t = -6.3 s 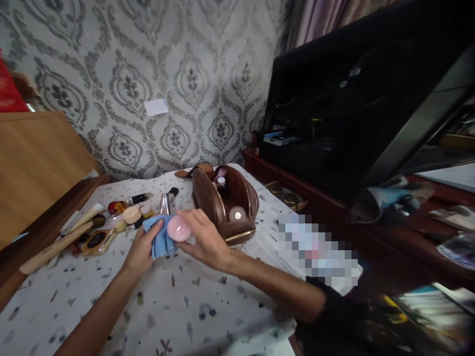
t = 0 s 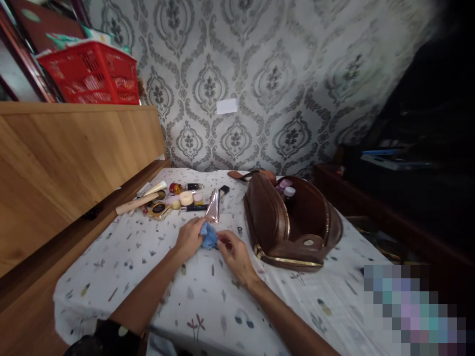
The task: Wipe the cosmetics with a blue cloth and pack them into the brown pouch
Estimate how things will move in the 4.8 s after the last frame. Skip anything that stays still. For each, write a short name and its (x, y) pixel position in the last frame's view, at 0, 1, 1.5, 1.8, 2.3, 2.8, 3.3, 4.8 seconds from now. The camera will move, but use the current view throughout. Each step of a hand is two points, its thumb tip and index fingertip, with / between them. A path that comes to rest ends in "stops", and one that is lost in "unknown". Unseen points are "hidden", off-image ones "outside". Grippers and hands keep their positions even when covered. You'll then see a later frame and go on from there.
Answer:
blue cloth: (209, 235) (169, 213) (154, 204) (146, 206) (142, 211) (156, 201) hidden (149, 207)
long beige tube: (136, 204) (136, 204) (123, 209) (128, 214) (135, 222) (130, 220) stops
cream tube with white cap: (155, 189) (155, 189) (155, 189) (155, 189) (155, 189) (163, 192) (170, 195) (170, 195)
square gold compact with black center: (158, 210) (169, 215) (174, 218) stops
right hand: (218, 241)/(215, 237) (216, 242)/(214, 242) (216, 242)/(213, 243) (216, 242)/(214, 244) (215, 242)/(213, 246) stops

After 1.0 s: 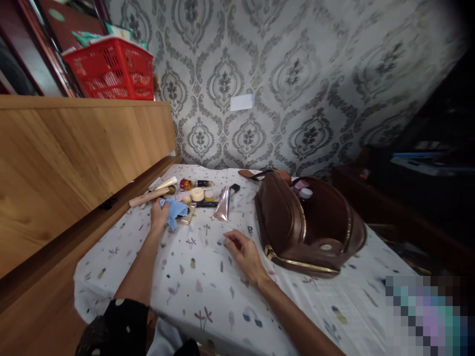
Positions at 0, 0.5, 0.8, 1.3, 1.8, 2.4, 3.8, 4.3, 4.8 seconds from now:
blue cloth: (179, 208) (164, 198) (157, 200) (153, 205) (166, 196) hidden (160, 201) (157, 216) (164, 228)
round pink powder jar with metallic rim: hidden hidden hidden hidden hidden hidden (161, 189) (170, 202) (170, 210)
long beige tube: (148, 197) (137, 201) (141, 207) (147, 215) (142, 212) stops
cream tube with white cap: (166, 184) (166, 184) (166, 184) (166, 184) (173, 188) (180, 191) stops

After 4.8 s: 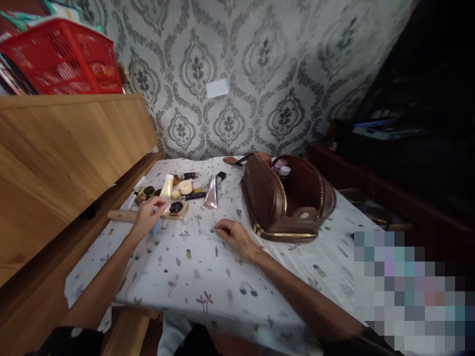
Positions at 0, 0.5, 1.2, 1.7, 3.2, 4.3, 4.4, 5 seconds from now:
blue cloth: (156, 226) (157, 227) (168, 219) (175, 220) (211, 224) (201, 222) (199, 224) (209, 224)
round pink powder jar with metallic rim: (160, 208) (164, 209) (193, 234) (213, 220) (216, 230) (214, 229) (213, 229) (225, 218)
left hand: (165, 205)/(164, 204) (165, 203)/(163, 198) (194, 244)/(194, 223) (218, 233)/(215, 208) (214, 222)/(214, 220) (208, 218)/(205, 220) (205, 217)/(201, 224) (212, 220)/(213, 214)
right hand: (219, 230)/(214, 232) (213, 228)/(208, 228) (213, 229)/(208, 228) (221, 207)/(219, 219) unknown

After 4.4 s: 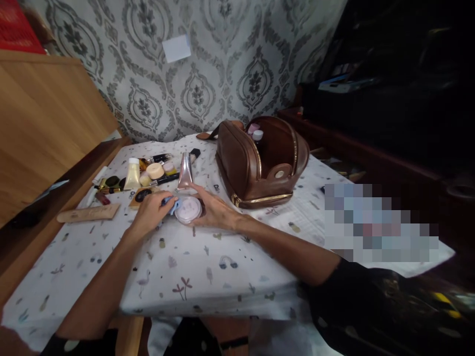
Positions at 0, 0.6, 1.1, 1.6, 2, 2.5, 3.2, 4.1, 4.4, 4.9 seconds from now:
blue cloth: (171, 206) (180, 203) (174, 203) (174, 205) (177, 201) (174, 201) (183, 201) (177, 195) (179, 204) (176, 204)
round pink powder jar with metallic rim: (188, 209) (198, 193) (190, 204) (191, 205) (193, 206) (190, 207) (197, 198) (192, 200) stops
left hand: (177, 198)/(174, 206) (182, 198)/(182, 191) (176, 190)/(182, 188) (177, 191)/(184, 190) (179, 194)/(187, 189) (176, 193)/(185, 190) (187, 205)/(196, 195) (176, 199)/(186, 182) (197, 215)/(189, 179) (193, 213)/(187, 187)
right hand: (189, 225)/(185, 181) (191, 203)/(200, 176) (192, 217)/(186, 195) (191, 211)/(188, 189) (192, 222)/(186, 195) (193, 224)/(183, 196) (193, 200)/(194, 195) (199, 196)/(190, 200) (198, 197)/(192, 200) (193, 212)/(187, 190)

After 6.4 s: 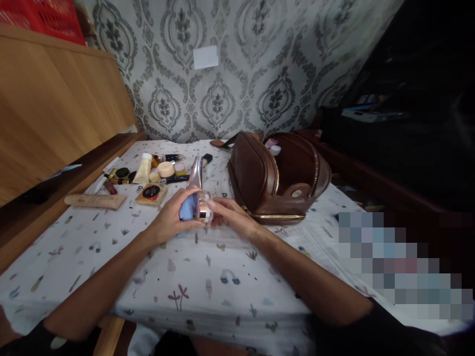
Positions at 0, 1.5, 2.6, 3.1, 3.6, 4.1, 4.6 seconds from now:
blue cloth: (188, 208) (190, 211) (188, 207) (183, 212) (235, 219) (269, 201) (293, 137)
round pink powder jar with metallic rim: (203, 208) (205, 207) (206, 203) (210, 210) (283, 208) (338, 197) (370, 127)
left hand: (205, 222)/(201, 189) (203, 223)/(202, 192) (203, 217)/(195, 190) (202, 204)/(198, 196) (233, 210)/(258, 208) (270, 186)/(293, 181) (332, 139)/(306, 125)
right hand: (207, 201)/(203, 214) (199, 217)/(196, 202) (211, 207)/(205, 200) (210, 219)/(205, 203) (269, 219)/(268, 192) (320, 208)/(315, 184) (366, 148)/(356, 119)

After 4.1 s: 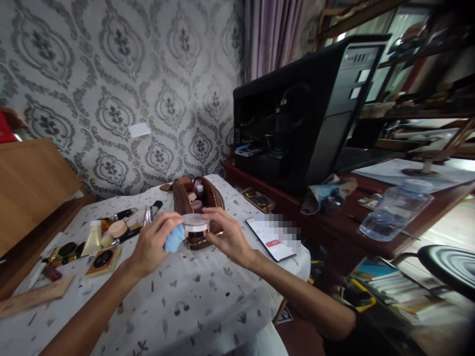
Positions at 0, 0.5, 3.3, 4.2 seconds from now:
blue cloth: (174, 238) (182, 197) (174, 213) (174, 214)
round pink powder jar with metallic rim: (195, 227) (202, 190) (201, 214) (201, 214)
left hand: (175, 228)/(184, 222) (196, 195)/(188, 188) (179, 207)/(183, 203) (180, 210)/(183, 202)
right hand: (204, 231)/(198, 218) (209, 197)/(206, 181) (201, 219)/(198, 216) (204, 239)/(200, 229)

